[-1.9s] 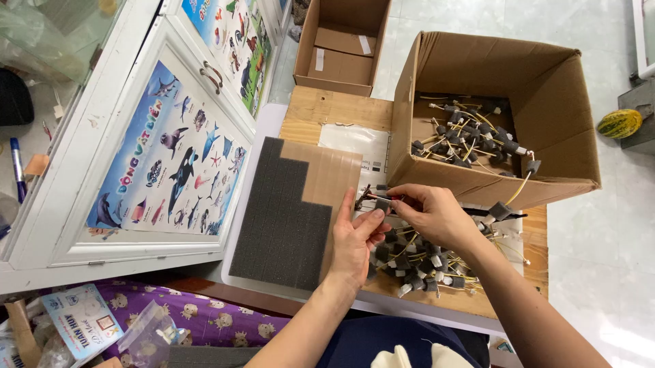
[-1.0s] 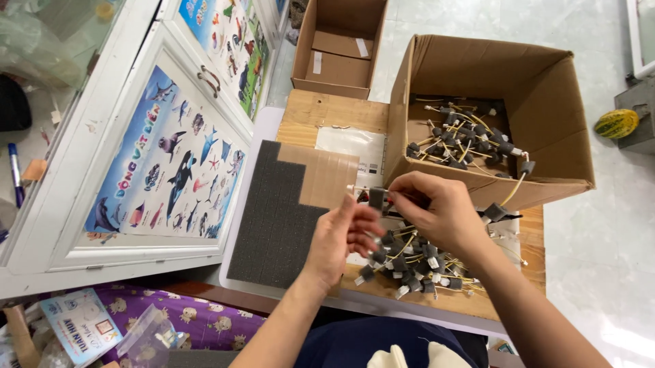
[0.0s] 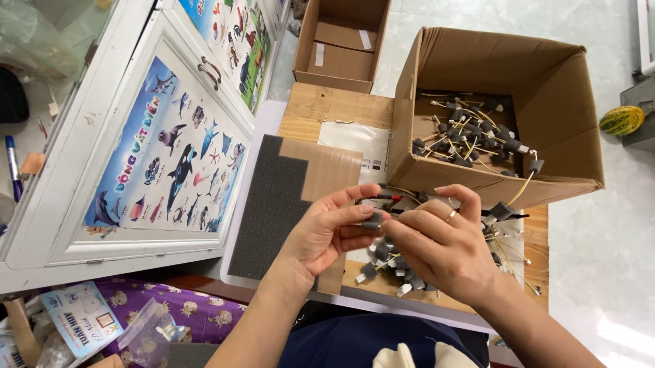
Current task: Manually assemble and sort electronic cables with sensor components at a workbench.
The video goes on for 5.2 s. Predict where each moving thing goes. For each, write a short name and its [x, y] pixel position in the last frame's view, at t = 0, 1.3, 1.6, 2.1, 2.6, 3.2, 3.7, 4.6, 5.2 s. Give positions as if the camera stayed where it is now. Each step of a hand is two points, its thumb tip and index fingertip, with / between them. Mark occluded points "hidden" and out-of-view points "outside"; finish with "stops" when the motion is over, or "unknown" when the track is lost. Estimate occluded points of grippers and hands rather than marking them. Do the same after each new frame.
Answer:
yellow cable with white connectors: hidden [396, 210] [382, 190] [380, 192] [380, 194] [382, 195] [388, 197] [389, 190] [385, 212]
small gray foam piece: hidden hidden hidden [275, 142] [274, 140] [279, 152] [384, 204] [385, 199] [379, 212]
left hand: [365, 204]/[376, 188] [396, 216]/[397, 221] [349, 196]/[354, 208] [280, 142]/[278, 142] [280, 144]/[274, 137] [281, 152]/[286, 154] [379, 215]/[364, 185] [366, 205]/[350, 198] [381, 219]/[379, 187]
right hand: [393, 234]/[387, 223] [406, 209]/[401, 190] [390, 193]/[391, 188] [385, 196]/[386, 189] [387, 196]/[385, 190] [386, 201]/[390, 195] [395, 202]/[393, 196] [396, 196]/[401, 190] [401, 217]/[398, 212]

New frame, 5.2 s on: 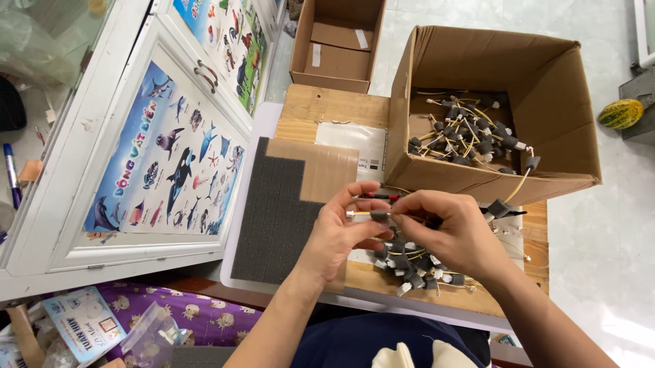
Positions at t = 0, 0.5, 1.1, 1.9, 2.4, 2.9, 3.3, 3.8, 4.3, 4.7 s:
yellow cable with white connectors: hidden hidden hidden [437, 220] [420, 228] [388, 207] [380, 193] [378, 193] [378, 190] [383, 193]
small gray foam piece: [262, 145] [262, 145] [262, 145] [262, 145] [262, 145] [262, 145] [262, 145] [267, 140] [268, 138] [243, 135]
left hand: [380, 222]/[379, 190] [378, 227]/[365, 164] [386, 216]/[384, 200] [418, 222]/[425, 215] [407, 218]/[406, 218] [381, 211]/[381, 213] [360, 189]/[361, 190] [271, 147]/[270, 144] [263, 148]/[258, 142] [237, 142]/[223, 126]
right hand: [401, 220]/[398, 215] [402, 215]/[403, 223] [462, 136]/[470, 109] [439, 255]/[438, 247] [436, 250]/[444, 244] [391, 221]/[382, 203] [393, 202]/[387, 192] [387, 202]/[377, 190] [387, 197]/[375, 184] [387, 199]/[381, 178]

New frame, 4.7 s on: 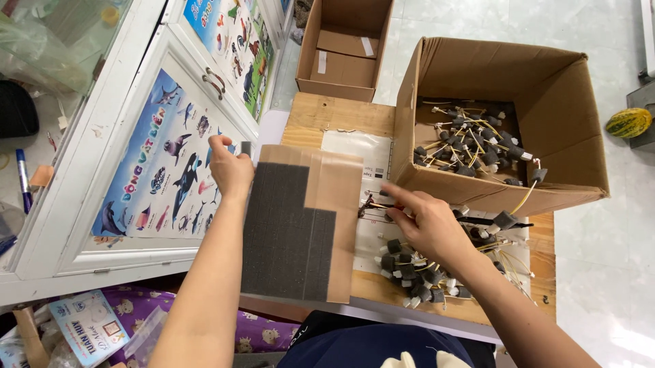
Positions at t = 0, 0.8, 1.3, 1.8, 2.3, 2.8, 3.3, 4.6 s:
yellow cable with white connectors: [385, 206] [389, 209] [387, 212] [388, 214] [387, 227] [395, 235] [432, 169] hidden
small gray foam piece: [246, 149] [385, 220] [384, 223] [384, 221] [381, 229] [384, 239] hidden hidden
left hand: [241, 154]/[226, 138] [384, 226]/[350, 187] [383, 216]/[345, 192] [340, 199]/[389, 213] [371, 222]/[368, 190] [373, 242]/[362, 178] [386, 212]/[378, 188] [294, 193]/[303, 166]
right hand: [389, 213]/[382, 192] [399, 215]/[396, 207] [396, 218]/[392, 207] [406, 212]/[405, 208] [402, 236]/[403, 230] [400, 239]/[406, 238] [450, 169]/[446, 169] [389, 218]/[388, 207]

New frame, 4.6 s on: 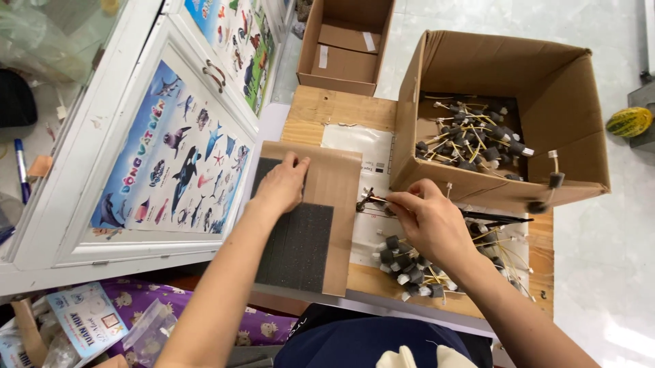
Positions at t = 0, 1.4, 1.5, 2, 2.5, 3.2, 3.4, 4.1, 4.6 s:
yellow cable with white connectors: [387, 200] [394, 204] [395, 204] [400, 215] [402, 228] [392, 226] [381, 213] [467, 135] hidden
yellow cable with white connectors: hidden hidden hidden hidden hidden hidden hidden [414, 236] [443, 222]
small gray foam piece: hidden [391, 211] [392, 211] [391, 222] [383, 221] [382, 227] hidden hidden hidden
left hand: [296, 185]/[305, 158] [383, 209]/[382, 211] [386, 207]/[378, 212] [368, 193]/[388, 208] [352, 189]/[379, 187] [389, 236]/[389, 206] [378, 210]/[372, 198] [436, 125]/[445, 116] [406, 230]/[408, 223]
right hand: [391, 209]/[389, 198] [402, 212]/[394, 199] [405, 214]/[401, 204] [405, 218]/[405, 214] [403, 238]/[400, 227] [403, 227]/[398, 232] [418, 221]/[405, 196] [402, 245]/[392, 218] [479, 188]/[501, 162]

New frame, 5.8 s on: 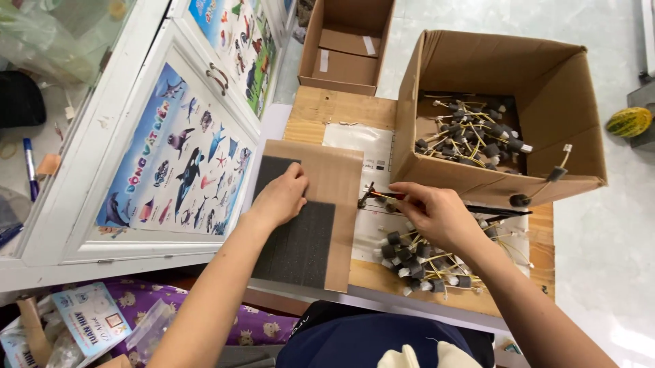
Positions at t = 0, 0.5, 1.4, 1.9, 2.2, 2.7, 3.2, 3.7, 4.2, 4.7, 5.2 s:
yellow cable with white connectors: [389, 195] [393, 196] [399, 194] [393, 209] [391, 212] [399, 211] hidden hidden hidden hidden hidden
yellow cable with white connectors: hidden hidden hidden hidden hidden hidden hidden [420, 204] [393, 191] [390, 197] [393, 197]
small gray foam piece: hidden [374, 210] [394, 194] [389, 208] [383, 206] hidden hidden hidden hidden hidden hidden
left hand: [303, 201]/[306, 184] [363, 215]/[357, 198] [371, 200]/[390, 220] [395, 215]/[394, 188] [348, 177]/[375, 169] [397, 217]/[402, 186] [429, 239]/[421, 237] [415, 242]/[406, 236] [392, 240]/[390, 236] [299, 177]/[304, 151] [305, 175]/[295, 162]
right hand: [398, 206]/[395, 187] [403, 203]/[397, 191] [406, 193]/[406, 189] [408, 213]/[406, 208] [403, 225]/[398, 211] [414, 213]/[416, 227] [436, 208]/[427, 197] [418, 216]/[410, 215] [402, 200]/[396, 191] [396, 205]/[394, 189] [399, 201]/[398, 196]

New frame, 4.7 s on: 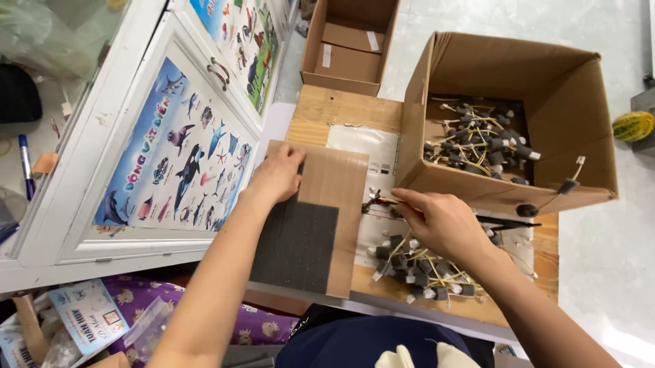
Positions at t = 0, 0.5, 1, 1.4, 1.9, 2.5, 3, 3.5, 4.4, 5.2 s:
yellow cable with white connectors: [390, 200] [392, 201] [396, 200] [397, 202] [398, 196] [397, 212] [401, 225] [478, 126] hidden hidden
small gray foam piece: hidden [293, 173] [392, 212] [393, 207] [397, 201] [394, 210] [397, 224] [476, 114] hidden hidden
left hand: [297, 177]/[303, 152] [303, 176]/[294, 163] [382, 219]/[381, 213] [385, 213]/[384, 210] [352, 188]/[395, 208] [374, 200]/[384, 190] [398, 236]/[398, 185] [402, 247]/[392, 245] [342, 198]/[338, 196] [306, 175]/[294, 169]
right hand: [396, 208]/[394, 192] [399, 204]/[398, 199] [404, 206]/[403, 200] [404, 208]/[404, 201] [410, 202]/[411, 202] [414, 227]/[410, 215] [414, 228]/[414, 230] [487, 150]/[494, 128] [388, 205]/[388, 200] [402, 209]/[400, 195]

